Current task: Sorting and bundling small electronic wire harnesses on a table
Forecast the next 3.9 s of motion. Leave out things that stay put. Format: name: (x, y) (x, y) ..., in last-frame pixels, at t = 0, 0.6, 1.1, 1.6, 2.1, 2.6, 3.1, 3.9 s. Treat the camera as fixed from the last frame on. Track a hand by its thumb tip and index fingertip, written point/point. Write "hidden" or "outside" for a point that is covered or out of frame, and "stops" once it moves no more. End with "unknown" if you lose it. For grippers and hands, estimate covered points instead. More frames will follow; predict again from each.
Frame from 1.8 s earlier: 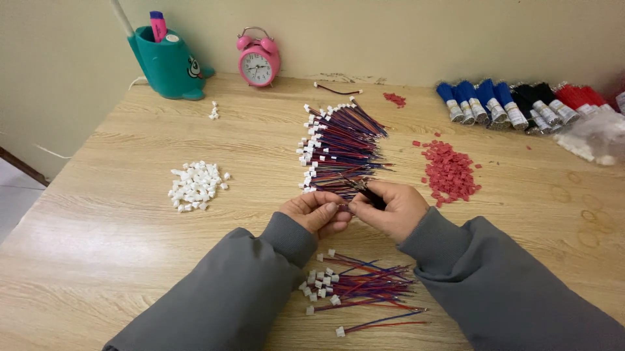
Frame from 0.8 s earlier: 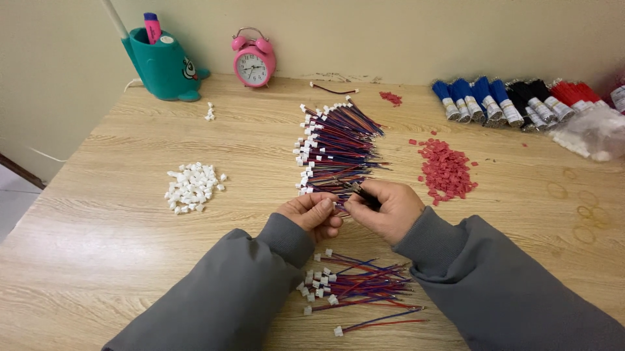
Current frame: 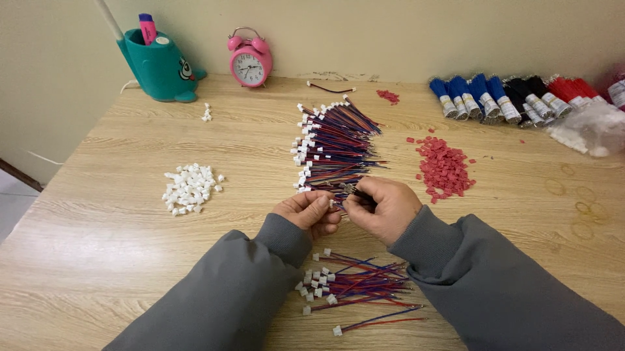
bundle of black wires: (362, 197) (362, 197) (358, 201) (382, 161) (393, 152) (370, 176) (367, 184) (362, 196)
red and blue wire harness with white plug: (339, 207) (339, 207) (340, 211) (354, 210) (370, 227) (337, 199) (332, 201) (324, 203)
left hand: (325, 198)/(331, 198) (326, 199)/(331, 198) (333, 203)/(335, 202) (310, 189)/(310, 187) (357, 242)/(353, 226) (313, 195)/(311, 192) (336, 184)/(334, 153) (331, 254)/(336, 244)
right hand: (348, 205)/(356, 204) (349, 206)/(356, 205) (343, 206)/(351, 205) (378, 170)/(378, 181) (378, 159)/(375, 171) (361, 183)/(367, 197) (342, 210)/(347, 219) (349, 201)/(355, 209)

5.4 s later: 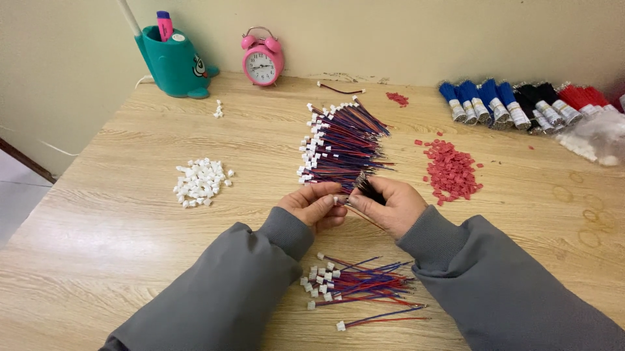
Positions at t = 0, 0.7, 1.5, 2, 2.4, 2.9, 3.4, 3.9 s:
bundle of black wires: (369, 190) (367, 193) (363, 197) (362, 197) (408, 160) (370, 198) (359, 196) (357, 200)
red and blue wire harness with white plug: (359, 213) (348, 203) (346, 202) (347, 205) (342, 206) (331, 208) hidden hidden
red and blue wire harness with white plug: hidden hidden hidden hidden (349, 266) (353, 258) (352, 215) (347, 215)
left hand: (332, 197)/(338, 187) (332, 198)/(334, 185) (336, 199)/(338, 193) (340, 202)/(342, 196) (326, 201)/(322, 175) (322, 256)/(323, 247) (333, 210)/(337, 206) (336, 206)/(335, 205)
right hand: (352, 200)/(354, 196) (349, 199)/(351, 200) (353, 201)/(356, 202) (353, 201)/(356, 204) (392, 161)/(393, 174) (356, 191)/(349, 195) (349, 199)/(351, 210) (347, 205)/(348, 209)

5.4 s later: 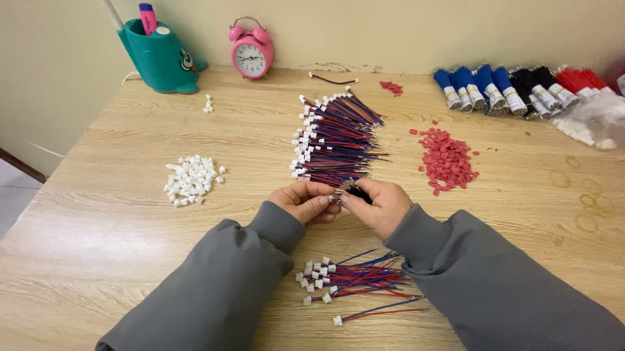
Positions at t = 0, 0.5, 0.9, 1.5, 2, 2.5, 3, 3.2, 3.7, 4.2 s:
bundle of black wires: (357, 192) (356, 197) (363, 191) (358, 196) (356, 199) (354, 193) (413, 167) (372, 202) (350, 204) (341, 171)
left hand: (329, 199)/(332, 192) (328, 199)/(332, 191) (327, 199)/(332, 192) (328, 198)/(333, 193) (330, 199)/(334, 194) (333, 197)/(334, 190) (338, 258)/(345, 234) (337, 275)/(337, 253) (334, 251)/(335, 245) (313, 197)/(315, 184)
right hand: (346, 196)/(349, 202) (346, 199)/(352, 203) (349, 195)/(354, 199) (344, 200)/(354, 200) (341, 200)/(350, 203) (342, 195)/(345, 194) (407, 156)/(393, 157) (359, 192)/(351, 196) (343, 207)/(342, 208) (335, 176)/(341, 175)

